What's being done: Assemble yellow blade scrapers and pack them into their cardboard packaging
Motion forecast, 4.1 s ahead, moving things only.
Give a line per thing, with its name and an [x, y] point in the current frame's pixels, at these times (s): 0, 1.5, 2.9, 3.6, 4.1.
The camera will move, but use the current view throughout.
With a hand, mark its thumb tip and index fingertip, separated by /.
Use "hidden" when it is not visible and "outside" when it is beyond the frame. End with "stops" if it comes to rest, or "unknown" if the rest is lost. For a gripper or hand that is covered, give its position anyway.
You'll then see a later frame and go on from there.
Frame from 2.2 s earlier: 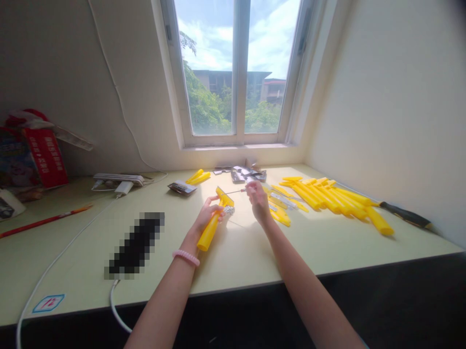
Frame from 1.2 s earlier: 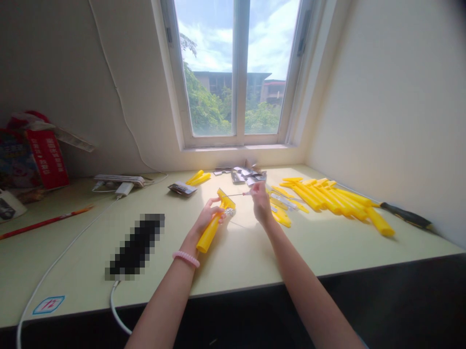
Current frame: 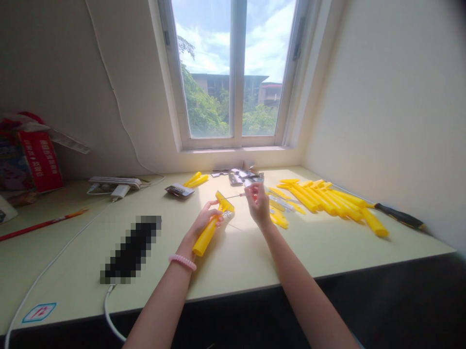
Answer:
left hand: [221, 214]/[221, 202] [221, 213]/[221, 202] [221, 214]/[221, 202] [221, 213]/[220, 202] [216, 206]/[214, 198]

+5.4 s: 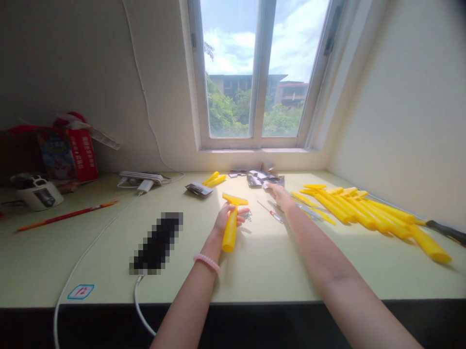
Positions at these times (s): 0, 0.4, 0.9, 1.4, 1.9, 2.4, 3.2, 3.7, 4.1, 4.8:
yellow blade scraper: [232, 223] [233, 216] [230, 209] [238, 207] [249, 213] [271, 231] [288, 259] [276, 215] [217, 187] [216, 184]
folded cardboard sleeve: [274, 181] [273, 185] [275, 216] [264, 223] [270, 225] [265, 218] [265, 224] [246, 208] [207, 199] [204, 190]
left hand: [237, 207]/[238, 202] [233, 201]/[242, 198] [224, 196]/[228, 189] [235, 200]/[233, 192] [243, 204]/[248, 201] [253, 215]/[261, 211] [253, 211]/[265, 214] [242, 208]/[236, 193] [213, 203]/[210, 193] [211, 195]/[207, 189]
right hand: [266, 182]/[266, 185] [284, 187]/[285, 183] [295, 219]/[290, 212] [285, 218]/[277, 216] [283, 217]/[275, 218] [284, 214]/[275, 213] [281, 223]/[277, 220] [305, 209]/[304, 206] [303, 213]/[302, 210] [328, 211]/[327, 207]

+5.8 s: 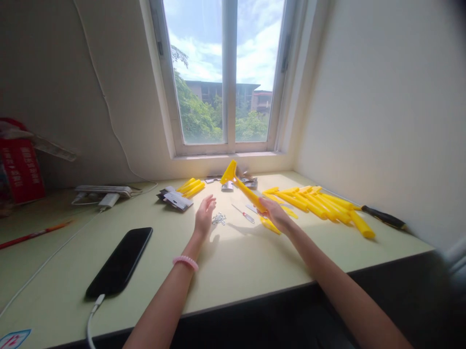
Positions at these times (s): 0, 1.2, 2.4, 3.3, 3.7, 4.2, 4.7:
yellow scraper handle: [246, 192] hidden [208, 241] [209, 242] [209, 241] [210, 242] [212, 247]
steel scraper blade: hidden [253, 209] [258, 205] [247, 198] [243, 199] [230, 198] [241, 195]
right hand: [260, 197]/[256, 207] [257, 210]/[257, 211] [263, 200]/[259, 196] [248, 203]/[250, 207] [238, 208]/[240, 207] [230, 203]/[231, 206] [237, 199]/[232, 197]

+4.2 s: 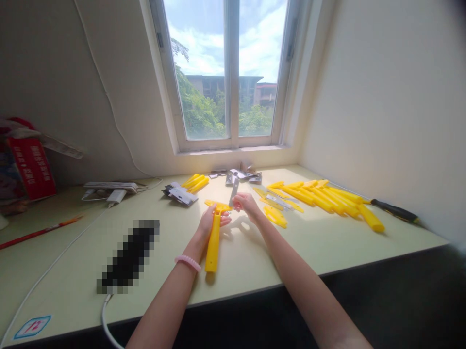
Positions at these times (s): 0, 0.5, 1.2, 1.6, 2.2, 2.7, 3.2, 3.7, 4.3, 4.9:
yellow scraper handle: [215, 236] [217, 241] [218, 244] [218, 244] [219, 245] [215, 244] [217, 242] [220, 241] stops
steel scraper blade: [234, 193] [245, 189] [232, 205] [231, 209] [231, 209] [220, 206] stops
left hand: [217, 204]/[224, 209] [227, 210]/[231, 216] [231, 212]/[236, 217] [232, 211]/[236, 216] [230, 207]/[231, 216] [218, 203]/[218, 209] [212, 201]/[214, 206] [207, 200]/[214, 201] [209, 201]/[216, 200] [214, 204]/[217, 206]
right hand: [234, 197]/[235, 201] [241, 193]/[236, 191] [233, 207]/[229, 197] [230, 209]/[230, 208] [229, 209]/[230, 213] [229, 209]/[228, 212] [230, 209]/[229, 211] [231, 208]/[231, 210] stops

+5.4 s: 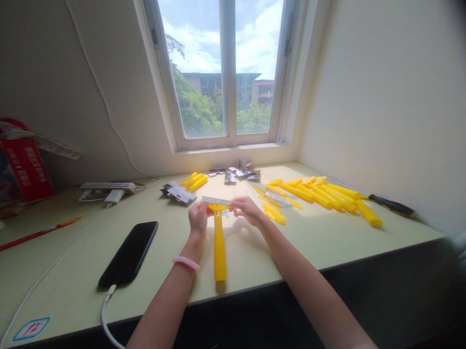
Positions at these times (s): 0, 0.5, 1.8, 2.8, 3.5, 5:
yellow plastic clamp plate: hidden [271, 215] [271, 214] [232, 195] [224, 212] [228, 203]
left hand: [210, 201]/[212, 204] [220, 204]/[222, 212] [219, 206]/[217, 211] [222, 207]/[221, 213] [223, 205]/[222, 214] [225, 211]/[225, 215]
right hand: [229, 205]/[232, 209] [229, 206]/[232, 209] [266, 210]/[267, 209] [239, 197]/[241, 196] [226, 211]/[226, 210] [230, 207]/[228, 209]

